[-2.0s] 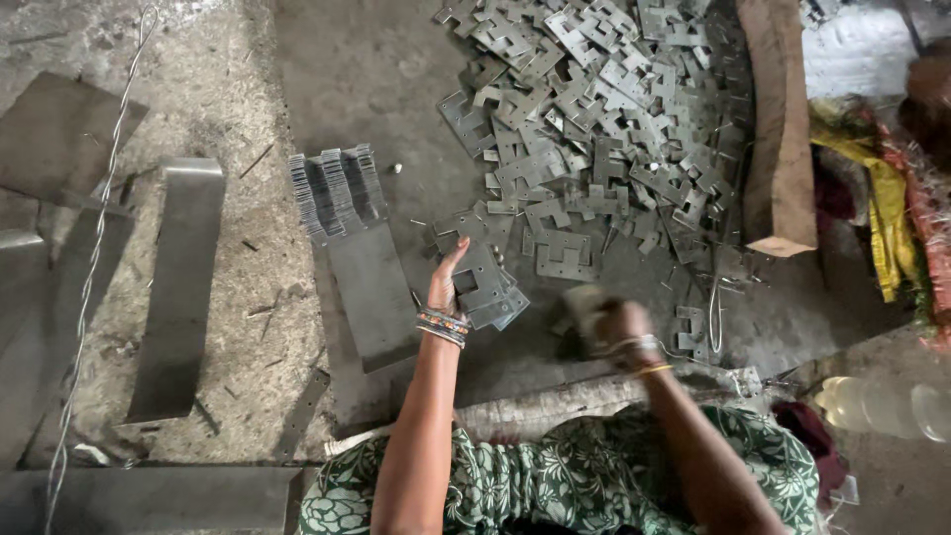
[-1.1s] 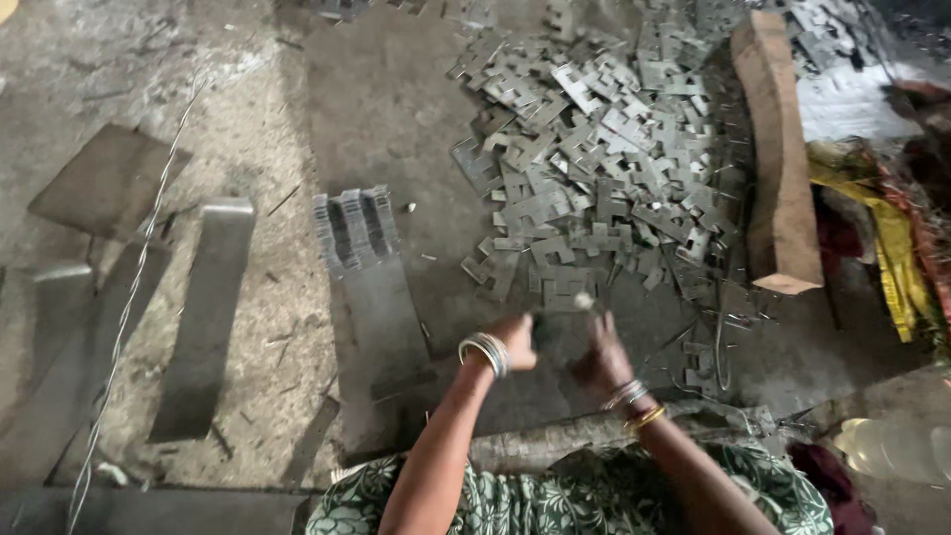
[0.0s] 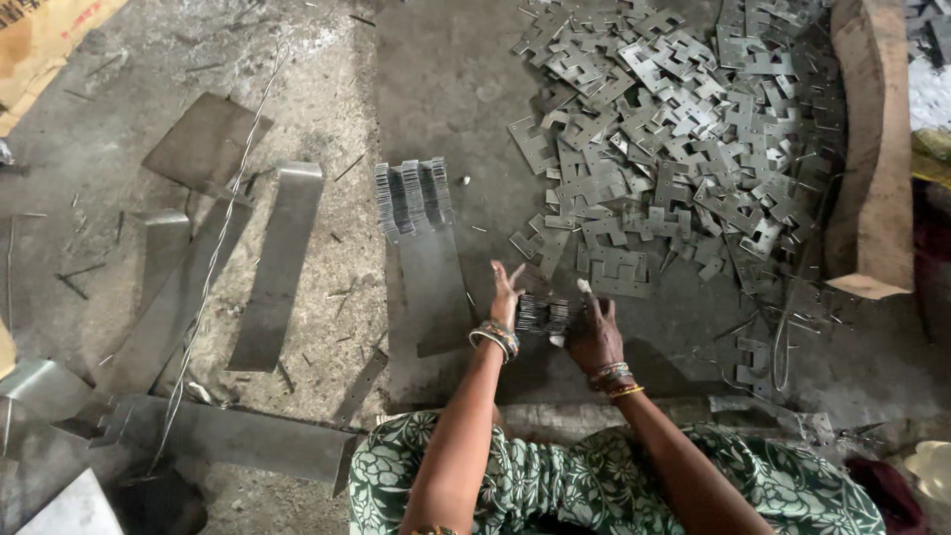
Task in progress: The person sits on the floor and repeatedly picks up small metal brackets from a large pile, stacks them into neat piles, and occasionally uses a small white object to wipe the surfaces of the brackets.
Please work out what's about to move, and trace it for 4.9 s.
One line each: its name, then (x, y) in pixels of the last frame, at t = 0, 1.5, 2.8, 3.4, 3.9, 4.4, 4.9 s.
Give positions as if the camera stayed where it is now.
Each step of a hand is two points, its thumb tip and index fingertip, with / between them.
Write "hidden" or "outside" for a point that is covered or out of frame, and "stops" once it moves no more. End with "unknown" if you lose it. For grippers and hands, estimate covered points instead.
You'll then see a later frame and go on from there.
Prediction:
first stack of E-shaped metal brackets: (542, 315) (552, 326) (423, 235) stops
left hand: (496, 254)/(511, 245) (548, 267)/(529, 257) (509, 235)/(509, 236) (507, 240)/(509, 242) (527, 250)/(531, 254) (543, 259)/(557, 270) (525, 249)/(538, 257)
right hand: (567, 324)/(581, 270) (556, 335)/(559, 308) (516, 241)/(532, 185) (585, 292)/(576, 252) (636, 275)/(626, 229) (606, 263)/(607, 244) (595, 221)/(598, 212)

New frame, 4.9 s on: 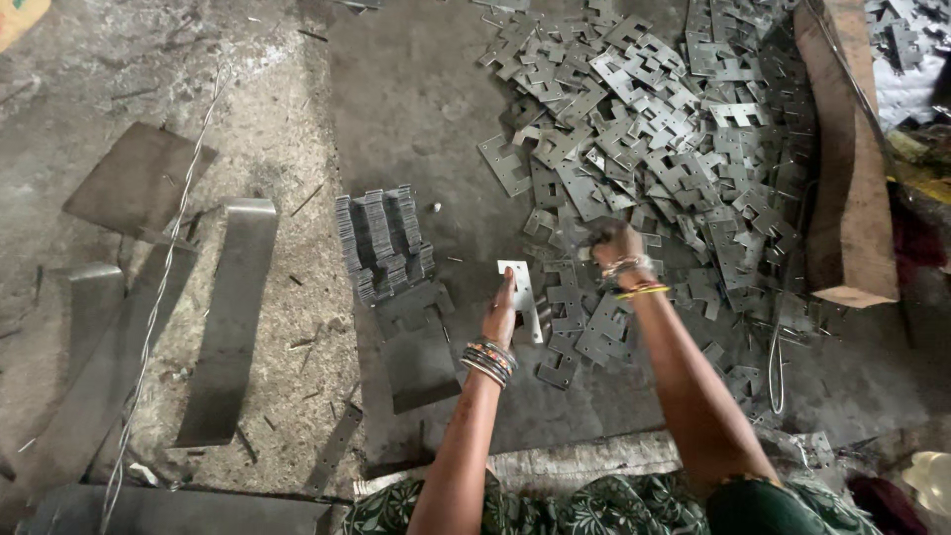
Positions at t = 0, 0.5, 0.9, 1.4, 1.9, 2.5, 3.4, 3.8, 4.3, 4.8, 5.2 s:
second stack of E-shaped metal brackets: (520, 294) (520, 297) (508, 277) (503, 281) (475, 266) (524, 290) (532, 301) (532, 301) (544, 314) (529, 301) (535, 306)
left hand: (504, 271)/(518, 276) (523, 293)/(513, 285) (511, 288)/(494, 273) (492, 276)/(489, 267) (484, 265)/(476, 260) (510, 272)/(529, 270) (512, 276)/(540, 275) (515, 276)/(543, 279) (522, 279)/(543, 283) (525, 281)/(531, 262) (507, 268)/(526, 269)
right hand: (576, 239)/(578, 229) (558, 280)/(585, 254) (559, 255)/(571, 245) (529, 269)/(566, 231) (535, 239)/(549, 232) (617, 315)/(582, 297) (630, 261)/(636, 257) (618, 306)/(618, 278) (615, 297)/(591, 273) (607, 286)/(598, 255) (562, 324)/(596, 289)

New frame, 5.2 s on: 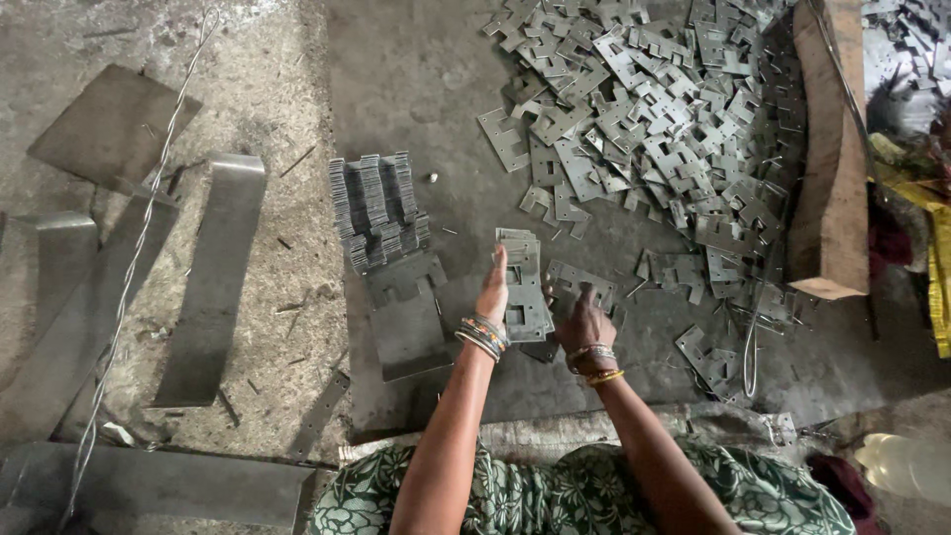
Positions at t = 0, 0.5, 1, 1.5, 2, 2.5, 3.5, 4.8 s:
left hand: (499, 246)/(516, 249) (495, 243)/(528, 255) (494, 251)/(507, 249) (509, 257)/(506, 254) (470, 260)/(471, 252) (468, 269)/(463, 258) (465, 246)/(494, 241) (506, 249)/(517, 249)
right hand: (549, 304)/(584, 271) (577, 288)/(585, 257) (597, 293)/(596, 287) (576, 280)/(590, 255) (563, 235)/(573, 203) (542, 181)/(562, 158) (560, 321)/(577, 296) (577, 278)/(591, 253)

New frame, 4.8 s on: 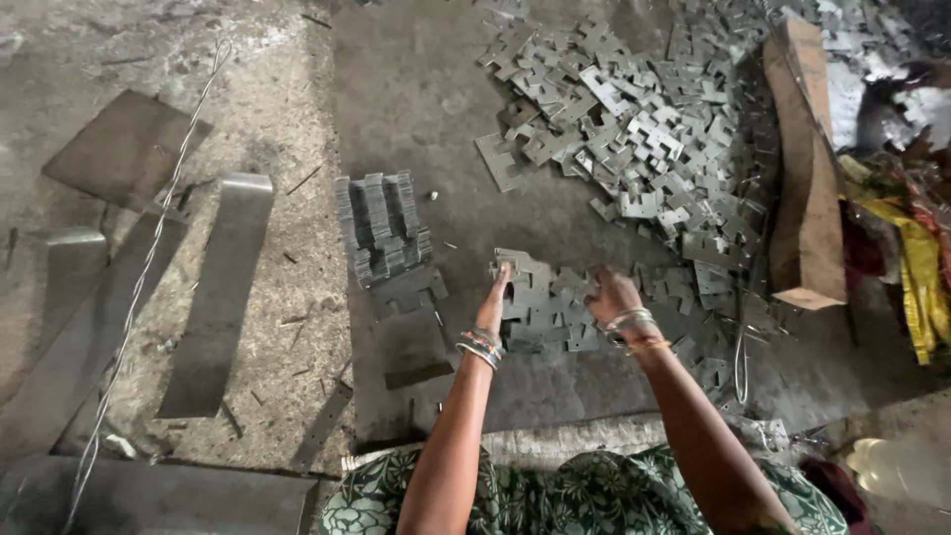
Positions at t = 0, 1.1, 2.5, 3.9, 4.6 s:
right hand: (572, 292)/(585, 269) (549, 298)/(562, 277) (586, 291)/(586, 246) (566, 317)/(574, 284) (577, 284)/(576, 267)

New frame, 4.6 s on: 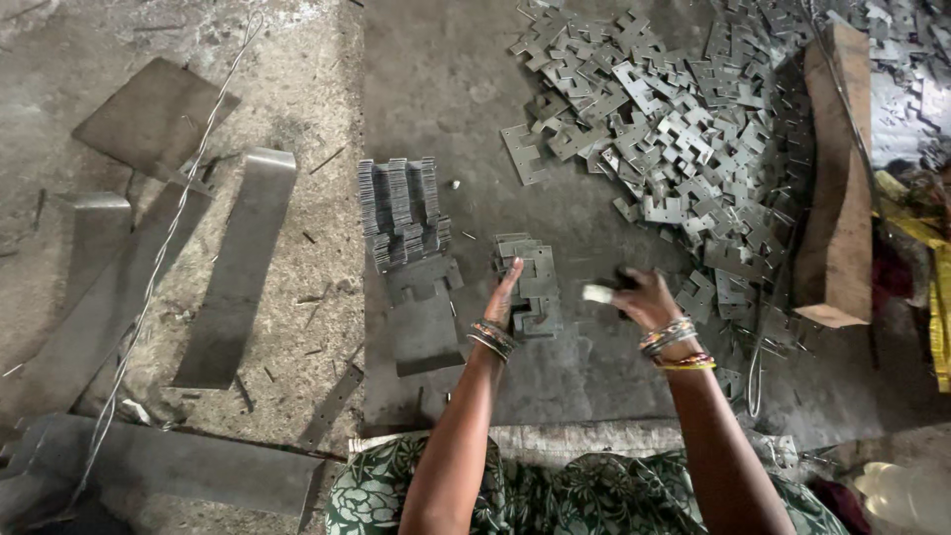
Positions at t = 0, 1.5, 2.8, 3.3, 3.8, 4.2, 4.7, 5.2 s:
second stack of E-shaped metal brackets: (529, 287) (541, 334) (461, 302) (420, 273) (417, 267) (404, 276) stops
left hand: (517, 260)/(538, 265) (506, 286)/(485, 264) (413, 258)/(390, 222) (363, 224)/(369, 212) (356, 231)/(363, 215) (359, 214)/(327, 209) (483, 246)/(450, 227) (540, 285)/(522, 258)
right hand: (593, 284)/(593, 267) (543, 356)/(562, 311) (466, 306)/(466, 289) (422, 290)/(444, 211) (415, 288)/(453, 217) (442, 299)/(469, 223) (879, 461)/(875, 427) outside

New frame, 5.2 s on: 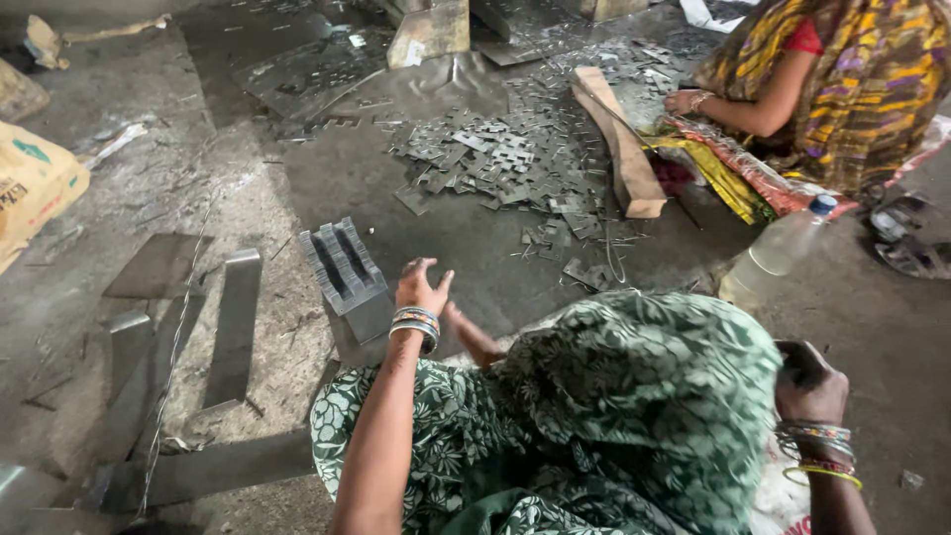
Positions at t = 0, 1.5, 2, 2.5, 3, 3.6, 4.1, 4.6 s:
thin metal rod with loop handle: (618, 229) (618, 229) (618, 229) (618, 229) (621, 234) (574, 206) (578, 232) (578, 173)
left hand: (455, 267)/(435, 254) (492, 345)/(490, 325) (461, 374)/(458, 370) (446, 370)/(444, 363) (446, 365)/(444, 361) (446, 374)/(439, 369) (447, 368)/(445, 369) (448, 377)/(443, 376)
right hand: (797, 372)/(786, 351) (582, 301)/(593, 273) (609, 320)/(626, 312) (548, 256)/(556, 245) (620, 267)/(630, 260) (591, 252)/(586, 255) (593, 283)/(592, 278) (572, 217)/(579, 216)

